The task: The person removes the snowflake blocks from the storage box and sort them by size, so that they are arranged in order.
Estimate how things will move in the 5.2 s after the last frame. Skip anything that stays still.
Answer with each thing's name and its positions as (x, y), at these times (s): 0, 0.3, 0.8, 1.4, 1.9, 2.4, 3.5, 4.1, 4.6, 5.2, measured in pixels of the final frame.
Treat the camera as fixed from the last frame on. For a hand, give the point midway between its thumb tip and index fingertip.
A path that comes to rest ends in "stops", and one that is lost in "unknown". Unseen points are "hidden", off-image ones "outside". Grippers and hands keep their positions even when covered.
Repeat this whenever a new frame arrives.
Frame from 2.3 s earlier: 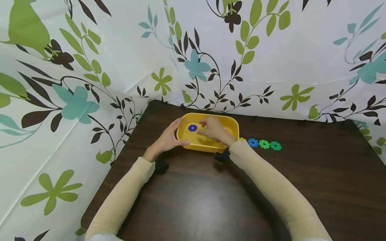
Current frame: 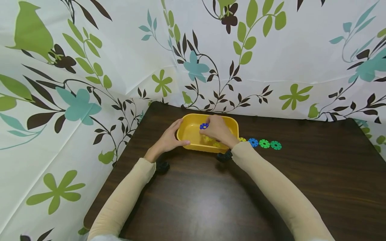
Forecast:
dark blue snowflake block: (204, 126) (212, 127) (233, 129) (257, 134) (274, 139) (286, 143) (288, 145) stops
right hand: (202, 131) (211, 129) (232, 131) (257, 137) (275, 141) (286, 145) (291, 147) (274, 135) (239, 130) (216, 131)

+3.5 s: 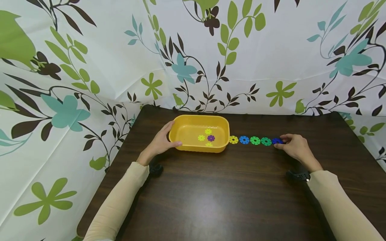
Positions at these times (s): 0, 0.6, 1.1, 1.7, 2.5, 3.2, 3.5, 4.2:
right hand: (280, 143) (262, 132) (228, 129) (207, 131) (207, 135) stops

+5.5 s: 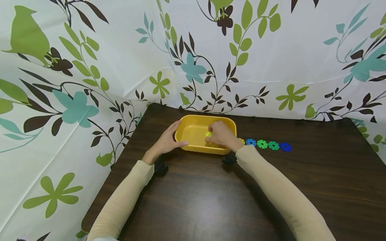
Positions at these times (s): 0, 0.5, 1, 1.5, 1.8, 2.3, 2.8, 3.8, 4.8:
small lime-yellow snowflake block: (209, 135) (222, 131) (249, 133) (279, 137) (291, 140) (297, 146) stops
right hand: (208, 138) (220, 133) (249, 136) (281, 138) (293, 142) (299, 147) (301, 145) (237, 131) (214, 137)

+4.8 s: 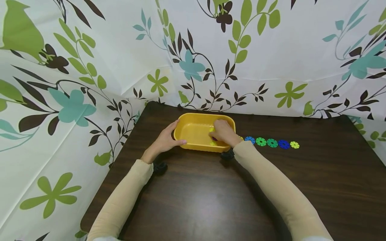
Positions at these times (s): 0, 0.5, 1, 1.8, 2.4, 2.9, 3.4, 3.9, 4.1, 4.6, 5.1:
small lime-yellow snowflake block: (212, 130) (212, 130) (212, 128) (213, 125) (224, 125) (238, 127) (262, 132) (287, 135) (296, 136) (306, 143) (306, 144)
right hand: (213, 135) (213, 135) (211, 135) (212, 130) (222, 125) (238, 128) (262, 133) (288, 137) (297, 138) (308, 144) (308, 145)

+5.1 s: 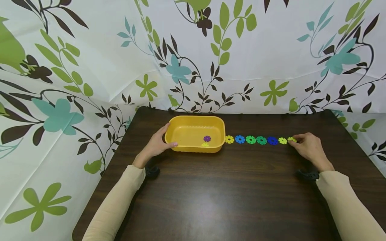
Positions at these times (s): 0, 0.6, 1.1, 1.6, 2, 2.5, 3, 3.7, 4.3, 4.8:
purple snowflake block: (207, 139) (207, 139) (207, 139) (207, 139) (207, 139) (207, 139) (205, 137) (206, 131) (218, 128) (238, 127)
right hand: (295, 141) (292, 130) (261, 124) (226, 127) (209, 133) (207, 141) (206, 141) (205, 135) (217, 131) (238, 130)

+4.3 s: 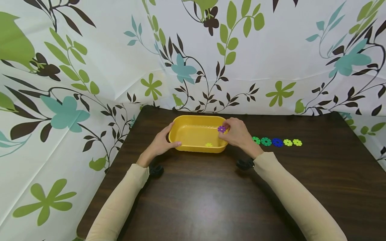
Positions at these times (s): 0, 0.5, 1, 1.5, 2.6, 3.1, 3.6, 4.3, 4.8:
purple snowflake block: (222, 129) (243, 128) (269, 131) (294, 134) (307, 141) stops
right hand: (221, 131) (242, 130) (270, 132) (296, 135) (312, 142) (313, 138) (291, 127) (241, 128) (212, 137)

